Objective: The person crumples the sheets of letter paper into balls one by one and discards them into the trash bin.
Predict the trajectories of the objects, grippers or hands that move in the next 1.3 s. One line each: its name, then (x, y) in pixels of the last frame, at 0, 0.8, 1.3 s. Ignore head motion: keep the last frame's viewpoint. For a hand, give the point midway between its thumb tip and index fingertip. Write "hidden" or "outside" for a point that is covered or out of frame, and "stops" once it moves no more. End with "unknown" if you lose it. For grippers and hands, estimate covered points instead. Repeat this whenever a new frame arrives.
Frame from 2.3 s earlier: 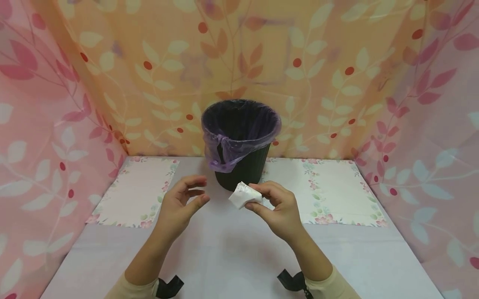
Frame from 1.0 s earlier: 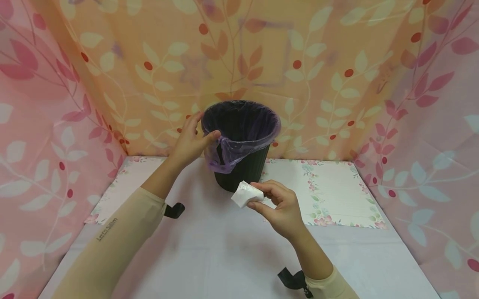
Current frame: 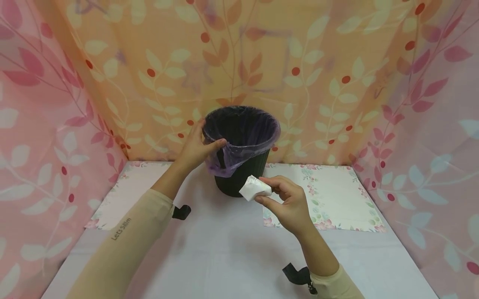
crumpled white paper ball: (254, 189) (274, 151) (269, 121)
right hand: (258, 192) (278, 154) (272, 121)

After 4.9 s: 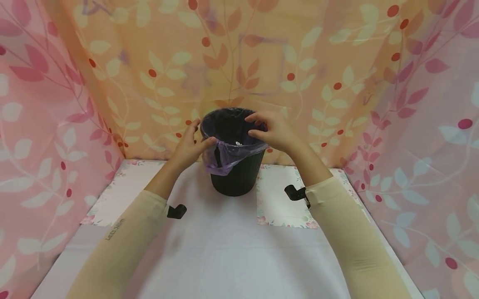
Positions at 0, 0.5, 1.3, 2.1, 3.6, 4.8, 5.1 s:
floral-bordered letter paper: (129, 189) (129, 189) (129, 189) (129, 189) (147, 214) (163, 233) (163, 232)
left hand: (205, 127) (198, 139) (162, 171) (127, 190) (121, 226) (133, 237) (132, 237)
right hand: (246, 127) (241, 135) (222, 168) (194, 192) (186, 199) (191, 219) (191, 220)

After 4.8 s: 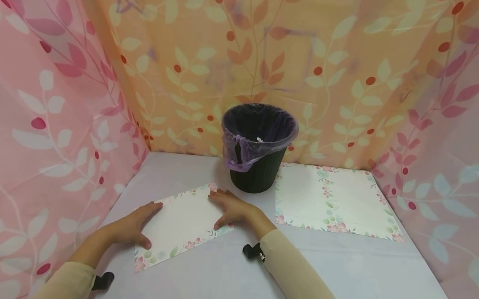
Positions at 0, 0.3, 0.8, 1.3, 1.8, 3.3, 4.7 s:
floral-bordered letter paper: (183, 225) (184, 225) (188, 219) (192, 214) (190, 217) (196, 217) (244, 198)
left hand: (155, 226) (155, 226) (162, 227) (168, 228) (163, 225) (168, 223) (212, 204)
right hand: (210, 213) (210, 214) (213, 206) (215, 203) (215, 204) (218, 200) (266, 199)

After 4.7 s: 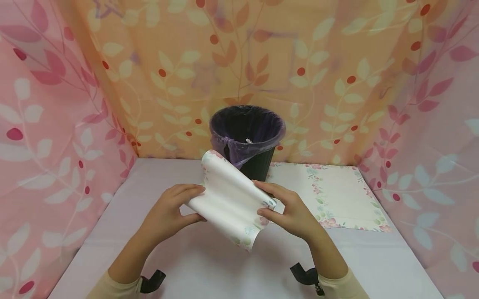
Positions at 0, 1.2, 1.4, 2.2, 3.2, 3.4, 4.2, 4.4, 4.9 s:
floral-bordered letter paper: (233, 199) (239, 196) (236, 192) (241, 205) (241, 203) (238, 207) (243, 209) (244, 210) (247, 211)
left hand: (202, 207) (222, 193) (218, 187) (221, 205) (225, 218) (225, 225) (236, 210) (239, 211) (243, 212)
right hand: (256, 199) (251, 207) (257, 202) (260, 202) (248, 205) (242, 212) (253, 205) stops

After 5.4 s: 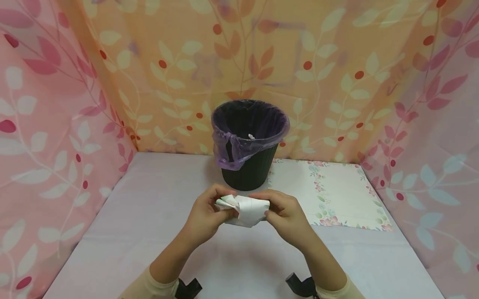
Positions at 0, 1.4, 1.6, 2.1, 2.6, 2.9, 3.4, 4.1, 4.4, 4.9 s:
floral-bordered letter paper: (245, 209) (256, 204) (255, 205) (251, 210) (246, 206) (249, 210) (248, 200) (245, 205) (244, 210) (245, 223)
left hand: (236, 206) (248, 208) (248, 204) (244, 208) (239, 209) (236, 211) (235, 198) (239, 203) (235, 209) (244, 215)
right hand: (255, 204) (258, 204) (258, 205) (252, 209) (247, 209) (249, 214) (249, 206) (247, 215) (243, 216) (243, 229)

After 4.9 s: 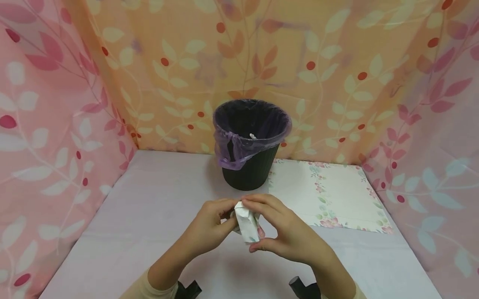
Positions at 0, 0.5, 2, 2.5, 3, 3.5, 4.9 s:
floral-bordered letter paper: (246, 223) (247, 217) (242, 212) (253, 207) (251, 205) (241, 207) (250, 206)
left hand: (245, 215) (253, 219) (246, 216) (251, 214) (239, 208) (230, 210) (246, 208)
right hand: (245, 229) (250, 216) (244, 215) (256, 208) (248, 207) (243, 209) (249, 204)

